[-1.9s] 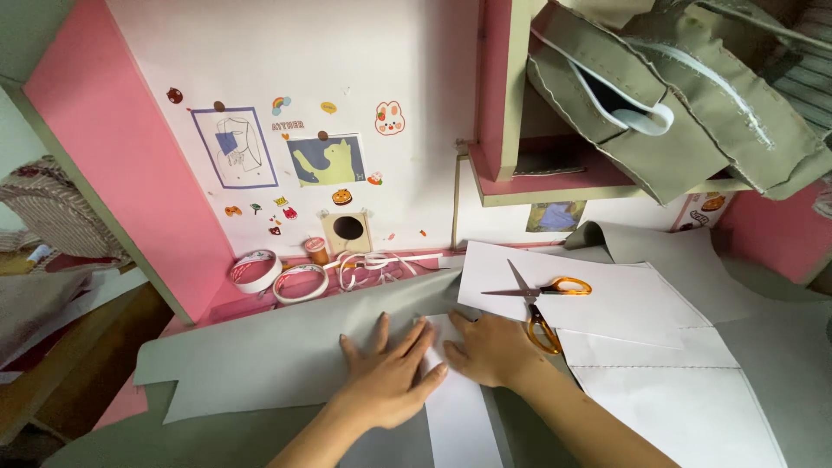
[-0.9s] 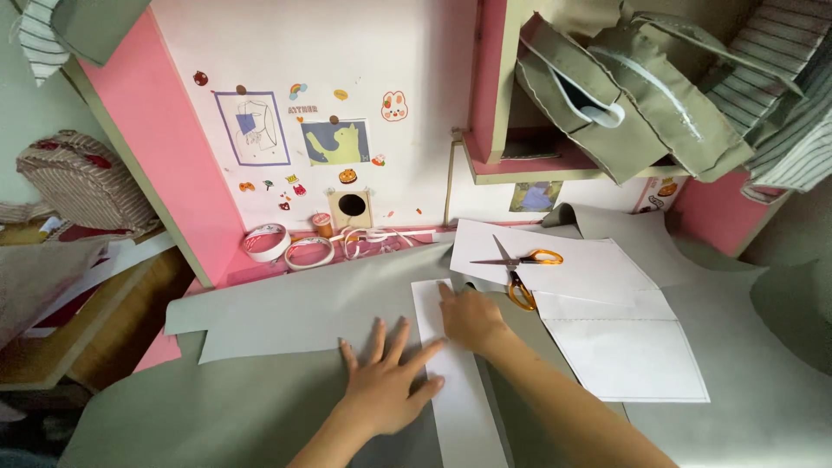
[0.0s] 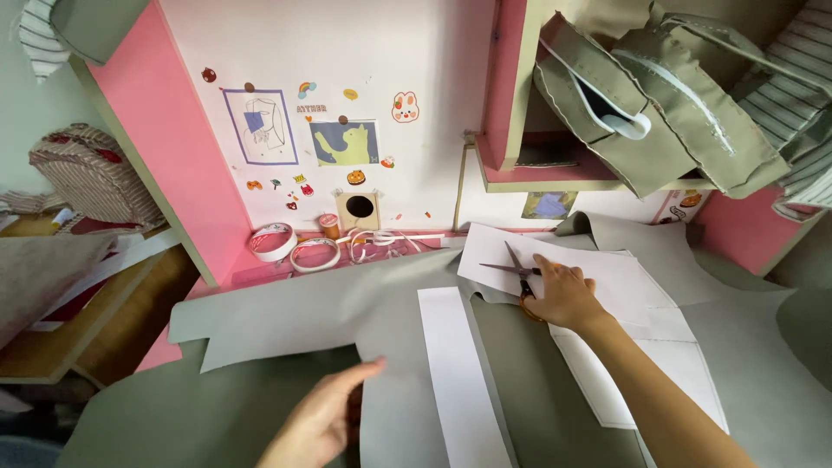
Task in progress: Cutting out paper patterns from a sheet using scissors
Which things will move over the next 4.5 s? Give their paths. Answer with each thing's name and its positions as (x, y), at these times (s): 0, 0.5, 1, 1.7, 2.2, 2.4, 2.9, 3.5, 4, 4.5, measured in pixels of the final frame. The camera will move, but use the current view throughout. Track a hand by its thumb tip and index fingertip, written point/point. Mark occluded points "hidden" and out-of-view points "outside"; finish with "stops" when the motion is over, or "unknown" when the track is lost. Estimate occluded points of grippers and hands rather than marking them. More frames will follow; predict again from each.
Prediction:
orange-handled scissors: (524, 273) (525, 282) (558, 262) (495, 262) (501, 298) (508, 313) (576, 352) (506, 384) (516, 384) (527, 413)
narrow white paper pattern strip: (458, 380) (449, 347) (476, 331) (449, 271) (462, 292) (468, 305) (469, 303) (454, 289) stops
large grey leather sheet: (345, 312) (354, 300) (362, 286) (326, 267) (340, 281) (336, 285) (336, 290) (344, 286) stops
left hand: (383, 362)/(392, 372) (415, 337)/(419, 352) (442, 308)/(443, 314) (427, 295)/(427, 279) (470, 334)/(482, 324) (452, 317)/(470, 322) (471, 333)/(466, 325) (454, 311)/(452, 303) stops
right hand: (529, 301)/(535, 260) (536, 301)/(538, 268) (558, 277)/(560, 250) (479, 284)/(487, 255) (491, 319)/(495, 286) (494, 333)/(498, 300) (556, 366)/(562, 343) (493, 404)/(495, 371) (496, 402)/(506, 371) (498, 429)/(513, 404)

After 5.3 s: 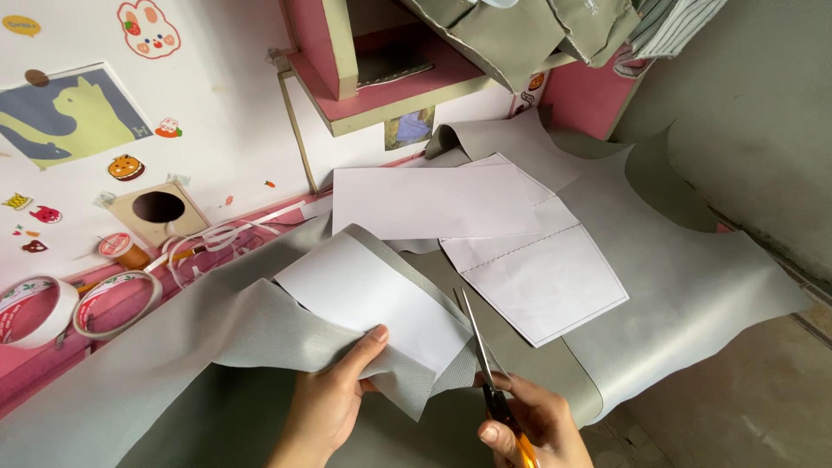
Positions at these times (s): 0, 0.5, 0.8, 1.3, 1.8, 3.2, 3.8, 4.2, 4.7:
orange-handled scissors: (493, 391) (496, 399) (498, 420) (498, 426) (501, 428) (492, 416) (490, 413) (492, 416) (497, 425)
narrow white paper pattern strip: (372, 296) (371, 296) (380, 304) (384, 312) (383, 313) (395, 324) stops
left hand: (382, 333)/(367, 309) (381, 335)/(369, 318) (379, 340)/(369, 324) (382, 345)/(375, 314) (380, 346)/(376, 314) (388, 356)/(389, 333) (389, 356)/(387, 335) (390, 357)/(390, 345) (393, 363)/(385, 353)
right hand: (481, 426)/(471, 386) (484, 441)/(472, 397) outside/(497, 407) outside/(470, 421) outside/(474, 422) (473, 445)/(456, 411) (467, 437)/(450, 405) (467, 439)/(448, 405) (474, 445)/(451, 412)

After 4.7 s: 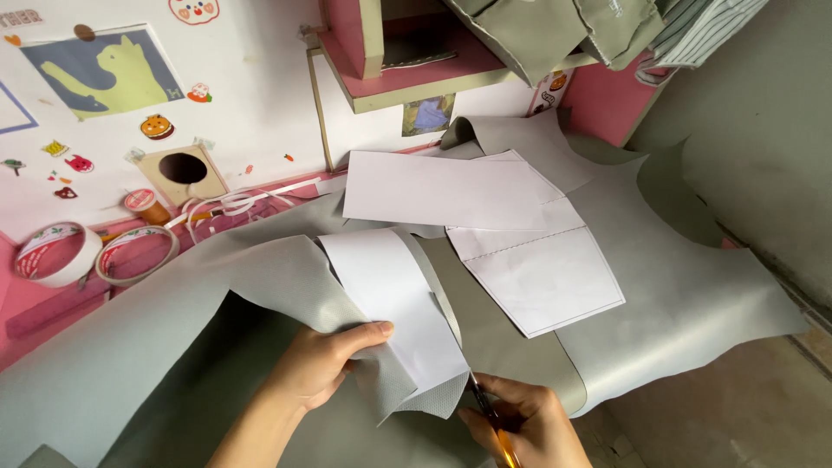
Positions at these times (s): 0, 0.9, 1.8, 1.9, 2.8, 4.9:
orange-handled scissors: (481, 396) (475, 443) (481, 455) (482, 456) (466, 433) outside
narrow white paper pattern strip: (398, 299) (388, 353) (389, 358) (390, 358) (391, 365) (402, 412)
large grey leather sheet: (205, 283) (222, 323) (225, 323) (227, 324) (225, 324) (232, 388)
left hand: (390, 331)/(383, 321) (395, 410)/(387, 395) (395, 416)/(390, 401) (395, 416)/(387, 402) (393, 427)/(393, 396) outside
right hand: (458, 412)/(439, 380) (460, 467)/(444, 428) outside/(449, 435) outside/(447, 435) (448, 462)/(427, 430) outside

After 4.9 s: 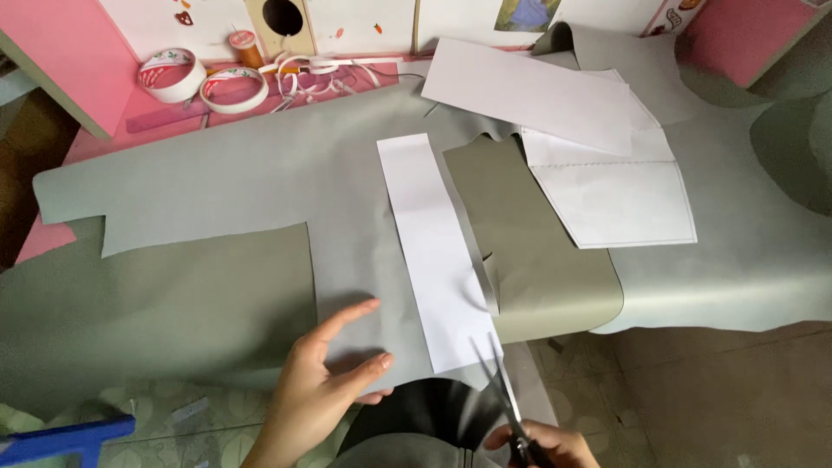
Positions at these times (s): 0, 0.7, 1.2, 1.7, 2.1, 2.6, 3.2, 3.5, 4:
orange-handled scissors: (515, 426) (453, 429) (450, 418) (441, 397) (434, 377) (435, 358) (434, 366) (427, 339) (421, 319)
left hand: (388, 359)/(381, 306) (395, 368)/(387, 317) (396, 371)/(387, 316) (393, 372)/(386, 317) (395, 374)/(387, 314) (391, 376)/(386, 316) (391, 378)/(389, 315) (397, 387)/(398, 322) (396, 388)/(403, 326)
right hand: outside/(490, 444) (434, 455)/(438, 452) (431, 432)/(441, 439) unknown

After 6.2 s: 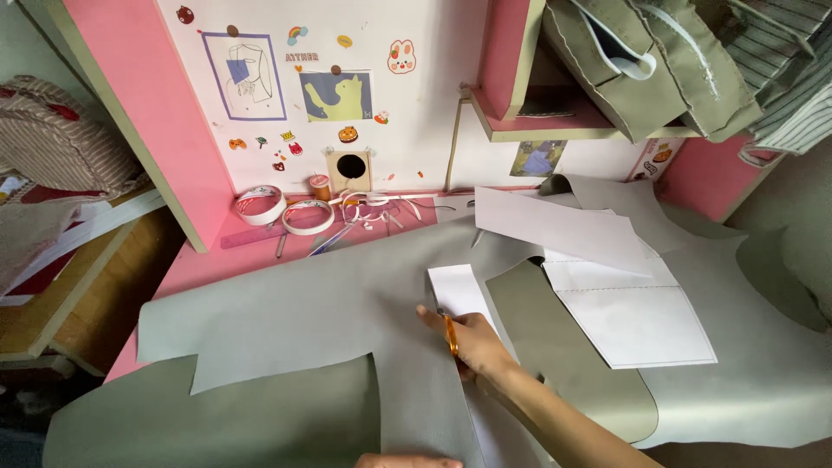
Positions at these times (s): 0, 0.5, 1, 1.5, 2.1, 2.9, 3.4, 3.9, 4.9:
orange-handled scissors: (441, 313) (434, 297) (555, 315) (542, 306) (501, 272) (506, 266) (522, 228) (499, 234) (479, 238)
narrow white paper pattern strip: (484, 377) (484, 377) (484, 377) (492, 336) (485, 308) (479, 311) (474, 318) (472, 310) (469, 302)
right hand: (415, 308)/(469, 333) (412, 299)/(448, 323) (538, 320)/(555, 336) (523, 305)/(538, 334) (494, 270)/(509, 308) (497, 275)/(527, 294) (519, 235)/(529, 258) (504, 241)/(524, 253) (489, 251)/(507, 239)

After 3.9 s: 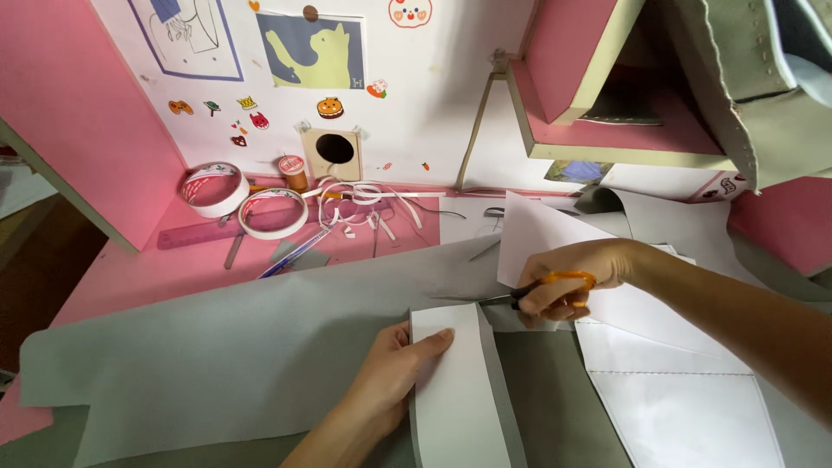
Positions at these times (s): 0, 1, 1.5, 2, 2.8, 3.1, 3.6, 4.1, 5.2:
orange-handled scissors: (515, 296) (485, 303) (506, 336) (652, 299) (576, 322) (497, 312) (493, 326) (500, 325) (515, 312)
narrow white paper pattern strip: (460, 403) (456, 404) (441, 344) (577, 395) (502, 350) (451, 338) (446, 342) (413, 290) (381, 265)
left hand: (452, 333)/(459, 333) (467, 353)/(473, 353) (372, 257)/(372, 236) (514, 412)/(511, 392) (487, 353)/(476, 309) (444, 316)/(444, 316) (395, 266)/(388, 237) (417, 298)/(416, 296) (402, 324)/(407, 291)
right hand: (521, 314)/(548, 329) (497, 328)/(526, 312) (478, 379)/(471, 338) (573, 329)/(558, 320) (517, 351)/(534, 331) (462, 341)/(462, 311) (460, 356)/(463, 335) (462, 350)/(459, 313) (486, 329)/(476, 291)

